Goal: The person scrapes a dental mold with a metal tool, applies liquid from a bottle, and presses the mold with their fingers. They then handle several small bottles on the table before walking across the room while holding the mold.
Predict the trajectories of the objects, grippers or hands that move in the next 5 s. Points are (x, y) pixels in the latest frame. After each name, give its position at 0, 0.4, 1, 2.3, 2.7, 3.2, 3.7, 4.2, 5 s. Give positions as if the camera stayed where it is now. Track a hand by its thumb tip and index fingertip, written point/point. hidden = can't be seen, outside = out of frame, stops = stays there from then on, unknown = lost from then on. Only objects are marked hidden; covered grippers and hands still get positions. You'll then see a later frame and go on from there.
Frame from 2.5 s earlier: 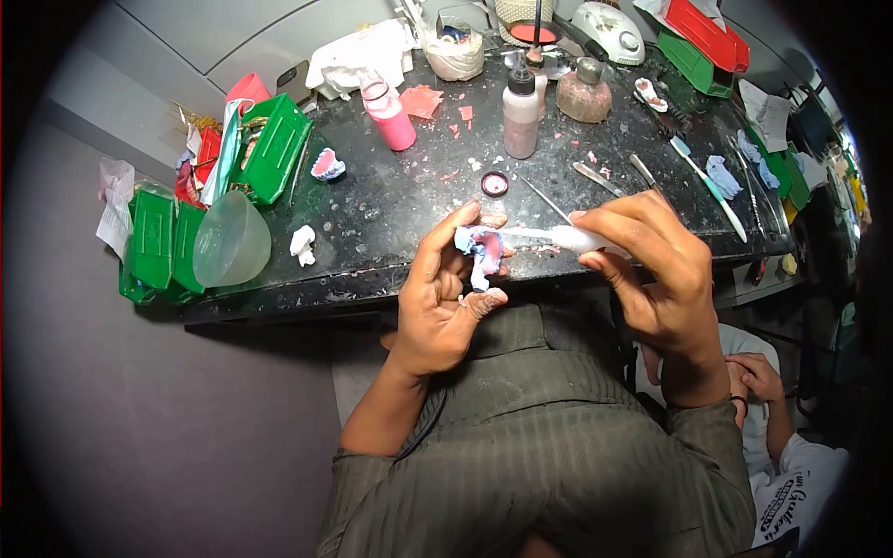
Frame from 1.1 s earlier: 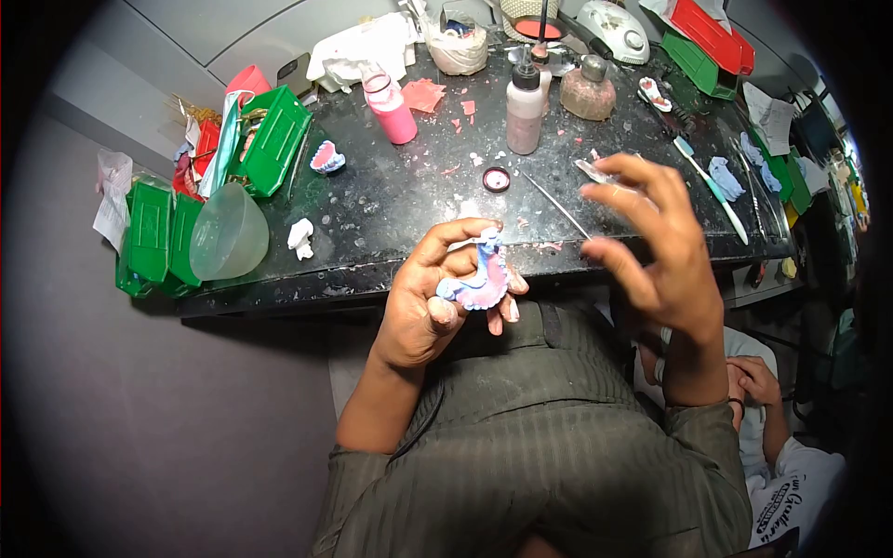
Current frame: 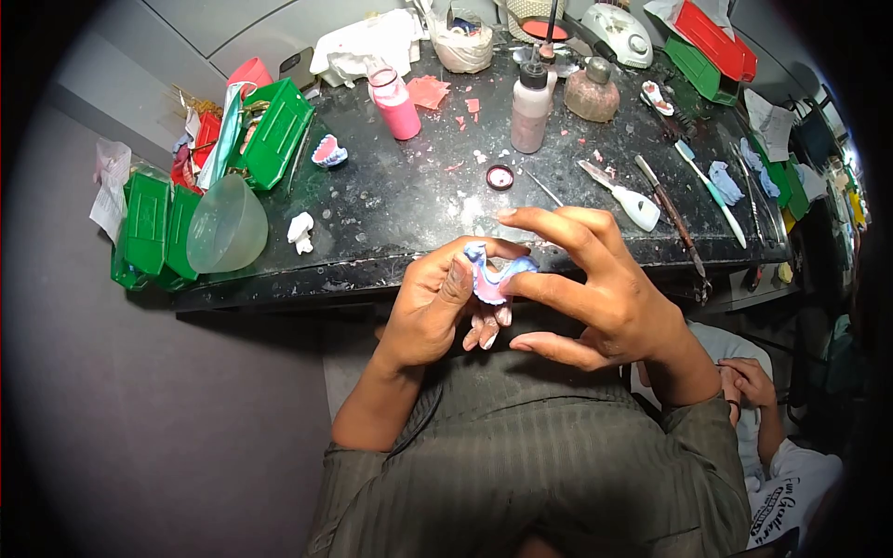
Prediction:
blue dental mold with pink resin: (493, 276) (492, 275) (478, 256) (476, 255) (490, 268) (489, 275) (481, 266) (474, 270) (523, 235)
small white squeeze bottle with long nozzle: (636, 208) (636, 208) (637, 197) (628, 190) (620, 199) stops
left hand: (454, 252)/(515, 252) (447, 242)/(515, 256) (452, 251)/(486, 223) (452, 250)/(483, 221) (464, 255)/(501, 232) (468, 256)/(509, 246) (444, 238)/(497, 233) (424, 251)/(487, 228) (507, 256)/(507, 183)
right hand: (526, 341)/(518, 286) (547, 321)/(543, 264) (636, 211)/(634, 182) (623, 203)/(619, 177) (574, 277)/(568, 229) (533, 323)/(510, 278) (581, 257)/(613, 246) (628, 205)/(641, 208) (560, 257)/(555, 225)

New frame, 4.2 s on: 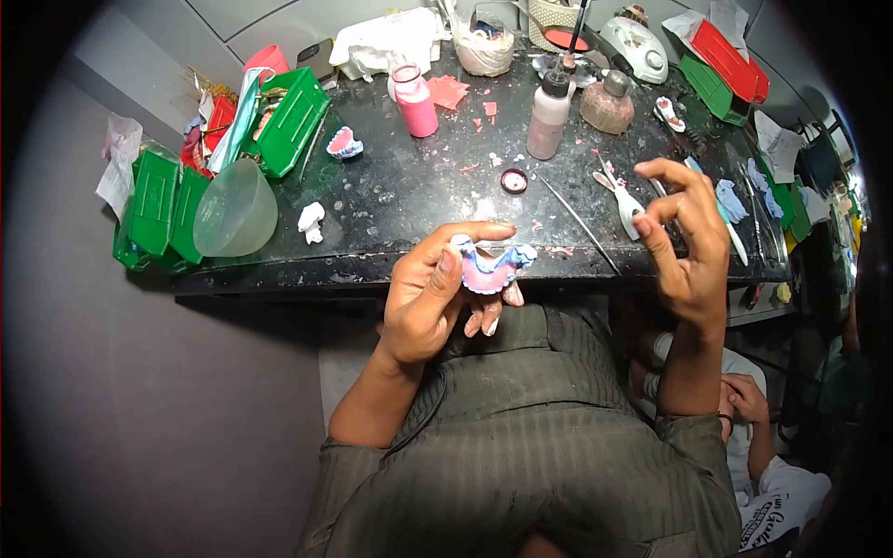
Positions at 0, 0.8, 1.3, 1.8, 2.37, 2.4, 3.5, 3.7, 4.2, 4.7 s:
blue dental mold with pink resin: (490, 269) (538, 238) (519, 246) (508, 268) (515, 298) (514, 298) (512, 296) (508, 292) (529, 308) (529, 313)
small white squeeze bottle with long nozzle: (629, 211) (629, 211) (629, 212) (666, 207) (627, 278) (625, 278) (624, 282) (656, 197) (598, 214) (598, 214)
left hand: (443, 247)/(504, 230) (524, 257)/(525, 187) (544, 279)/(524, 195) (532, 304)/(507, 210) (535, 335)/(525, 236) (534, 336)/(526, 237) (535, 333)/(526, 235) (532, 332)/(518, 230) (543, 364)/(548, 248) (542, 373)/(550, 251)
right hand: (640, 216)/(652, 220) (573, 262)/(570, 231) (634, 215)/(642, 197) (661, 219)/(662, 193) (631, 288)/(633, 248) (626, 288)/(630, 249) (635, 290)/(630, 250) (653, 206)/(650, 184) (592, 409)/(583, 275) (558, 428)/(538, 305)

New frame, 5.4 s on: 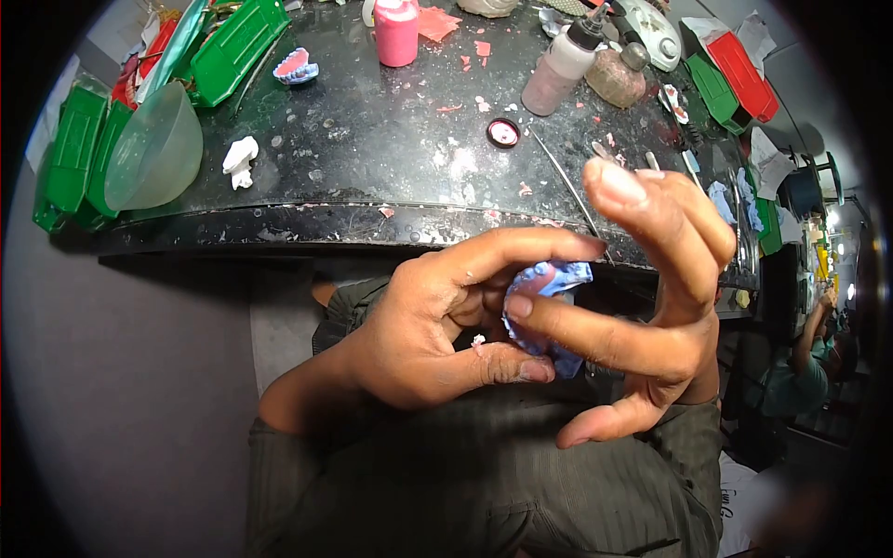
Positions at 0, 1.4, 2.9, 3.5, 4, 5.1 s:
blue dental mold with pink resin: (540, 310) (537, 325) (498, 265) (489, 258) (452, 258) (480, 250)
left hand: (537, 375)/(581, 250) (542, 414)/(577, 245) (523, 296)/(491, 206) (522, 284)/(448, 197) (503, 252)/(419, 246) (532, 278)/(454, 255)
right hand: (558, 449)/(538, 304) (567, 442)/(548, 302) (535, 398)/(531, 273) (505, 399)/(501, 275) (523, 365)/(541, 247) (645, 208)/(653, 188)

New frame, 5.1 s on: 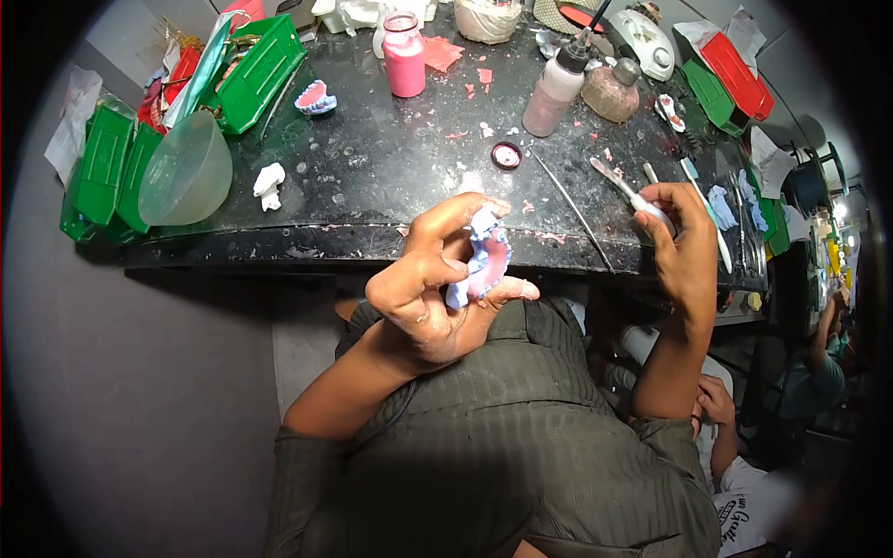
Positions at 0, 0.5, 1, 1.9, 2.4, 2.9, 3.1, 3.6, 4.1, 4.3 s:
small white squeeze bottle with long nozzle: (650, 211) (604, 263) (585, 261) (613, 220) (627, 198) stops
left hand: (532, 285)/(458, 264) (514, 275)/(472, 207) (528, 284)/(479, 212) (531, 296)/(484, 202) (526, 292)/(487, 208) (515, 276)/(485, 209) (516, 278)/(487, 210) (526, 302)/(481, 211) (505, 273)/(479, 213) (511, 265)/(488, 221)
right hand: (643, 217)/(649, 198) (619, 293)/(613, 253) (605, 294)/(595, 252) (544, 385)/(538, 269) (530, 394)/(532, 275) (517, 399)/(516, 294) (523, 385)/(521, 282) (532, 368)/(525, 268) (529, 388)/(514, 290) (531, 361)/(526, 268)

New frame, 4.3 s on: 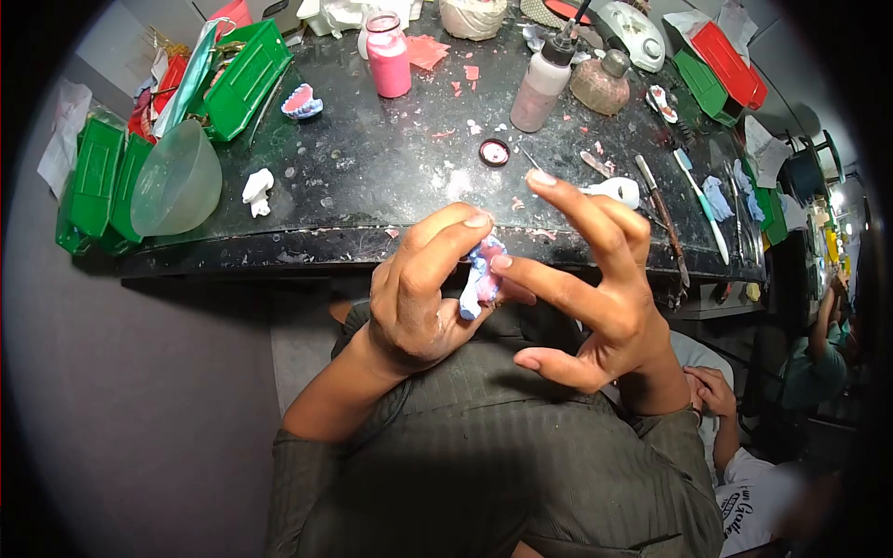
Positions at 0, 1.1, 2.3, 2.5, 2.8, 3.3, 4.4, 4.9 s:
blue dental mold with pink resin: (481, 273) (469, 263) (467, 260) (469, 263) (475, 267) (462, 257) (458, 323) (467, 335)
left hand: (499, 264)/(471, 220) (502, 277)/(443, 204) (499, 264)/(435, 207) (491, 262)/(436, 212) (488, 258)/(454, 219) (497, 272)/(424, 209) (519, 385)/(416, 253) (523, 376)/(429, 265)
right hand: (522, 361)/(514, 266) (522, 367)/(508, 267) (512, 367)/(495, 281) (516, 357)/(502, 271) (518, 349)/(503, 264) (549, 338)/(537, 260) (628, 211)/(643, 184) (628, 210)/(641, 181)

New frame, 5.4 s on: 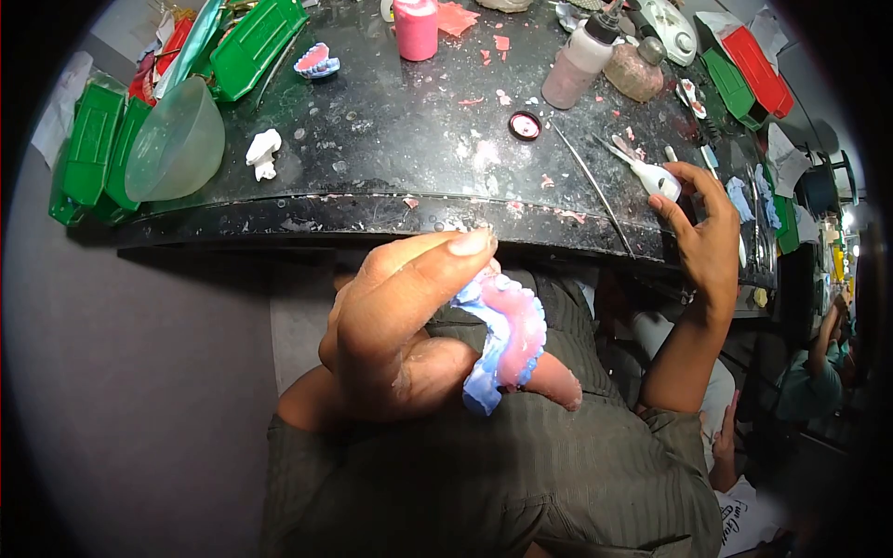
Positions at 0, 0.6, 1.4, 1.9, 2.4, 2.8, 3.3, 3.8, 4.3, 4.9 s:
blue dental mold with pink resin: (507, 333) (517, 346) (523, 359) (528, 353) (530, 348) (531, 345) (531, 343) (534, 340) (540, 331) (536, 332)
small white squeeze bottle with long nozzle: (656, 180) (658, 182) (658, 183) (718, 244) (685, 282) (689, 286) (688, 286) (660, 190) (668, 177) (668, 177)
left hand: (559, 381)/(476, 246) (552, 359)/(528, 271) (568, 401)/(401, 255) (557, 405)/(476, 222) (550, 398)/(510, 245) (550, 400)/(503, 217) (567, 368)/(505, 218) (546, 434)/(539, 208) (533, 451)/(586, 236) (515, 453)/(588, 246)
right hand: (656, 200)/(671, 170) (655, 202)/(668, 172) (656, 197)/(668, 177) (713, 264)/(748, 214) (692, 296)/(730, 240) (694, 299)/(728, 247) (699, 297)/(728, 245) (669, 195)/(676, 174) (593, 415)/(585, 320) (592, 415)/(580, 334)

